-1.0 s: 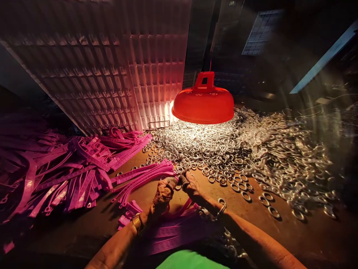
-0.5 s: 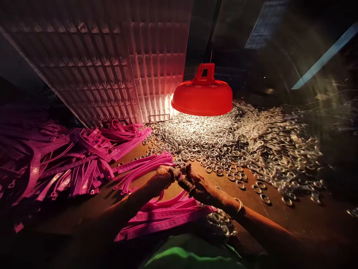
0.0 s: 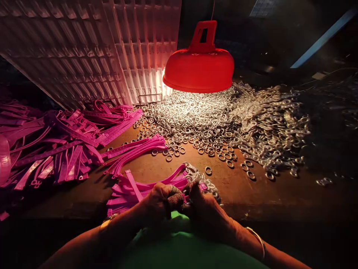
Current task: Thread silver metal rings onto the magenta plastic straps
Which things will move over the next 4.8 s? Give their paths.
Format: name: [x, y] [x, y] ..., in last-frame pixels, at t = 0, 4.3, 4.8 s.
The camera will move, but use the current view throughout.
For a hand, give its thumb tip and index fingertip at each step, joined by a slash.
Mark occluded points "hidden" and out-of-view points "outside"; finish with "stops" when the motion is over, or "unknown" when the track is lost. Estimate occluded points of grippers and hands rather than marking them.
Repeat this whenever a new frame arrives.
right hand: [181, 205]/[181, 193] [190, 112]/[185, 110] unknown

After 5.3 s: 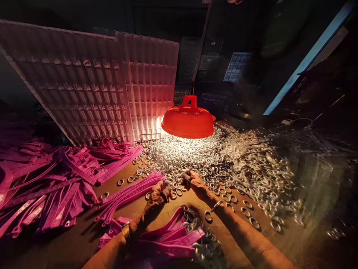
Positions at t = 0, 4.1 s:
magenta plastic strap: [166, 185] [185, 246]
left hand: [176, 186]/[177, 189] [189, 246]/outside

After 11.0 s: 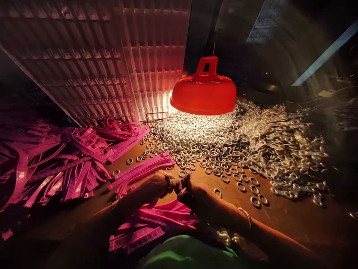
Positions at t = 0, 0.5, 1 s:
magenta plastic strap: [155, 202] [191, 227] [185, 211]
silver metal ring: [183, 183] [192, 219] hidden
left hand: [182, 181]/[177, 188] [197, 226]/[186, 240] [200, 223]/[191, 236]
right hand: [182, 199]/[179, 190] [188, 238]/[192, 231] [191, 244]/[189, 228]

